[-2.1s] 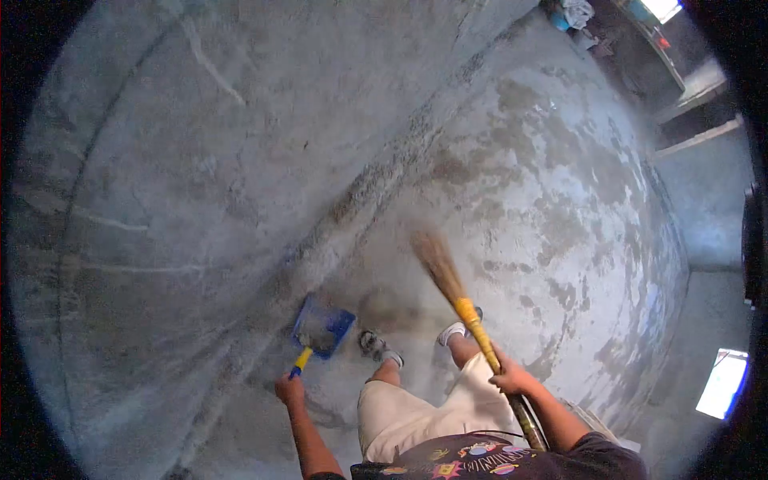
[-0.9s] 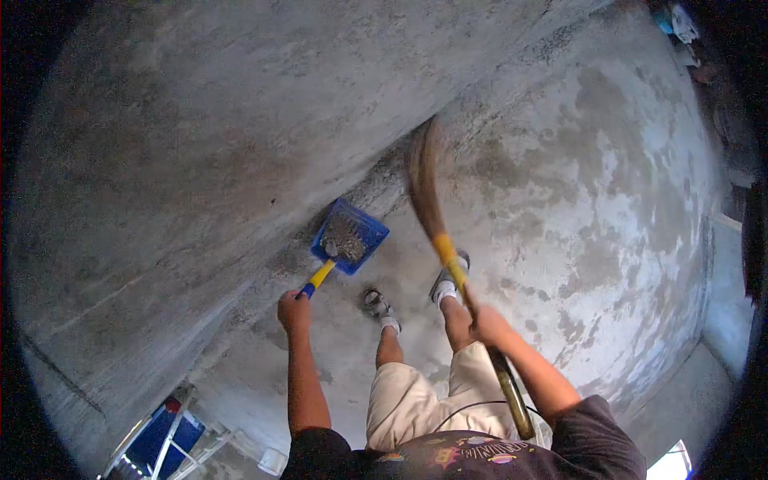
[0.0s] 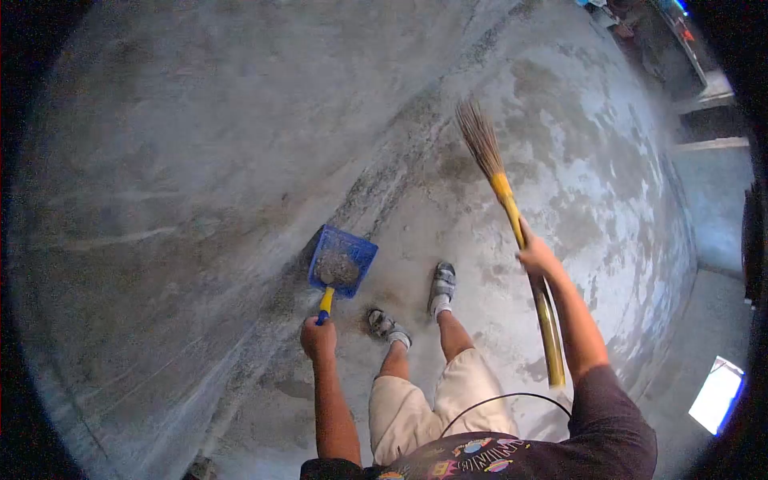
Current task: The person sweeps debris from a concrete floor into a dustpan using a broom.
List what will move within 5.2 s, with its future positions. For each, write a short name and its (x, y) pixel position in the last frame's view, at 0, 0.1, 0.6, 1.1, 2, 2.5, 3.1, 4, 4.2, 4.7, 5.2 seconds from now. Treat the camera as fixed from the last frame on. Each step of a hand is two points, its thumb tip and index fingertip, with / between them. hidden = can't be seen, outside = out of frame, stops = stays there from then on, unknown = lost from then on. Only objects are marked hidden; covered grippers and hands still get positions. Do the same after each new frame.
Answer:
straw broom with yellow handle: (511, 212) (502, 191) (467, 315) (534, 217) (468, 368) (481, 294) (427, 399) (383, 439) (396, 445) (422, 405) (374, 458)
blue dustpan with yellow handle: (337, 269) (339, 269) (341, 267) (348, 290) (345, 302) (326, 331) (325, 330) (325, 354) (321, 357) (309, 375) (307, 372)
left hand: (325, 319)/(317, 321) (330, 319)/(323, 320) (358, 324)/(349, 325) (347, 375)/(339, 375) (329, 348)/(320, 351) (303, 385)/(299, 391) (298, 378)/(290, 382) (301, 394)/(297, 397) (300, 404)/(297, 408) (291, 425)/(286, 425) (286, 425)/(280, 426)
right hand: (522, 254)/(523, 215) (514, 228)/(512, 193) (504, 353)/(485, 319) (545, 257)/(546, 221) (511, 410)/(493, 378) (490, 335)/(492, 300) (464, 442)/(451, 411) (415, 470)/(403, 449) outside/(413, 457) (430, 433)/(429, 411) outside/(387, 467)

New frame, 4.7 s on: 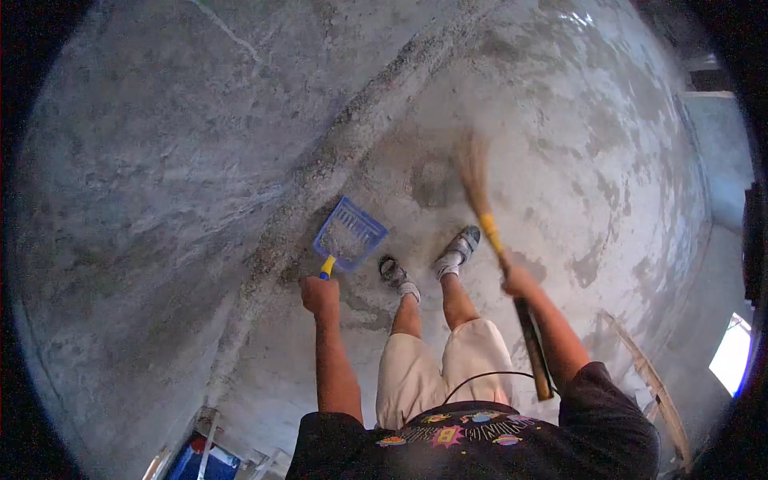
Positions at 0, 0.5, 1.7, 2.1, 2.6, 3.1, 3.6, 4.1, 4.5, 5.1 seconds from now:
straw broom with yellow handle: (498, 246) (450, 315) (473, 276) (429, 246) (467, 347) (539, 388) (492, 418) (492, 428) (505, 410) (545, 407)
blue dustpan with yellow handle: (346, 242) (342, 243) (335, 250) (330, 262) (329, 261) (323, 269) stops
left hand: (327, 281)/(319, 285) (317, 292)/(308, 297) (300, 304)/(291, 309) (306, 307)/(300, 314) (300, 320)/(290, 327) (325, 316)/(317, 319) (370, 379)/(367, 384) (407, 392)/(400, 393) (412, 380)/(407, 384) (419, 370)/(412, 371)
right hand: (510, 286)/(506, 256) (478, 364)/(469, 327) (503, 335)/(494, 300) (446, 284)/(443, 268) (496, 393)/(497, 379) (521, 413)/(535, 395) (481, 425)/(484, 421) (479, 444)/(477, 444) (484, 443)/(485, 444) (527, 429)/(529, 429)

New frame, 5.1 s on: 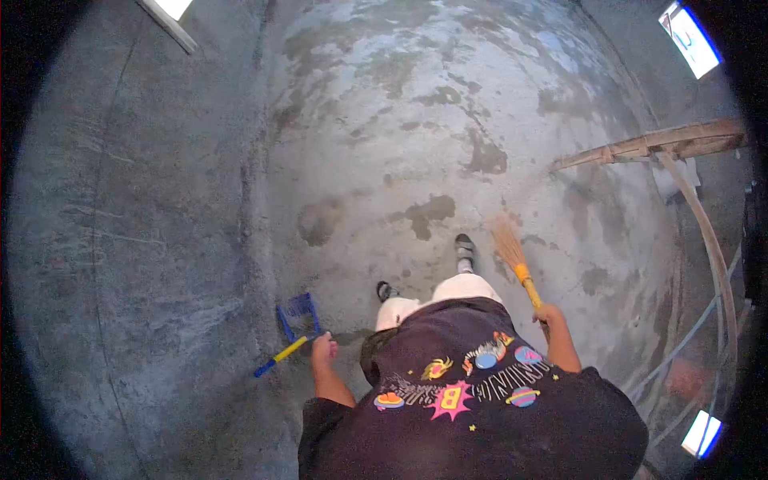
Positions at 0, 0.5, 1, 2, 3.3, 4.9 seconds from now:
straw broom with yellow handle: (529, 287) (549, 223) (520, 246) (503, 254) (477, 188) (348, 215)
left hand: (328, 330)/(332, 336) (370, 363)/(375, 367) (410, 371)/(411, 370) (419, 385)/(417, 385) (395, 393)/(398, 393) (297, 321)/(302, 326)
right hand: (533, 321)/(539, 319) (553, 255)/(554, 242) (549, 271)/(534, 248) (538, 268)/(517, 248) (503, 219)/(493, 192) (383, 244)/(388, 242)

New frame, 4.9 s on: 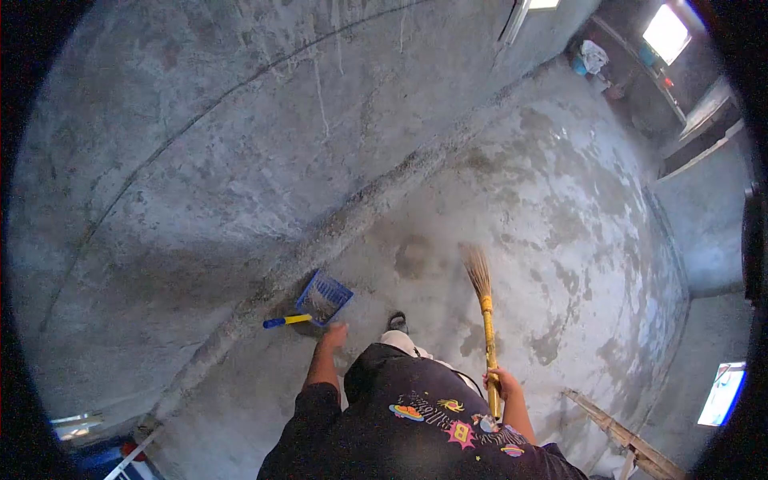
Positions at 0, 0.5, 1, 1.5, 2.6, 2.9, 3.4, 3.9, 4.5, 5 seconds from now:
straw broom with yellow handle: (488, 324) (488, 329) (480, 367) (435, 399) (387, 396) (391, 399) (419, 375) (364, 386) (371, 330) (344, 394)
blue dustpan with yellow handle: (319, 304) (319, 304) (319, 304) (319, 304) (327, 313) (308, 332) (287, 341) (287, 341) (285, 342) (276, 358)
left hand: (348, 326)/(346, 333) (421, 196)/(411, 192) (389, 269)/(386, 263) (276, 381)/(275, 382) (273, 330)/(273, 330) (258, 353)/(256, 352) (250, 359)/(249, 359) (257, 357)/(256, 358) (251, 361)/(250, 364) (246, 379)/(243, 381)
right hand: (489, 369)/(489, 368) (509, 334)/(511, 336) (479, 392)/(479, 391) (430, 451)/(434, 448) (373, 460)/(388, 443) (382, 426)/(392, 419) (408, 401)/(424, 386) (363, 415)/(372, 393) (366, 355)/(374, 341) (353, 425)/(354, 404)

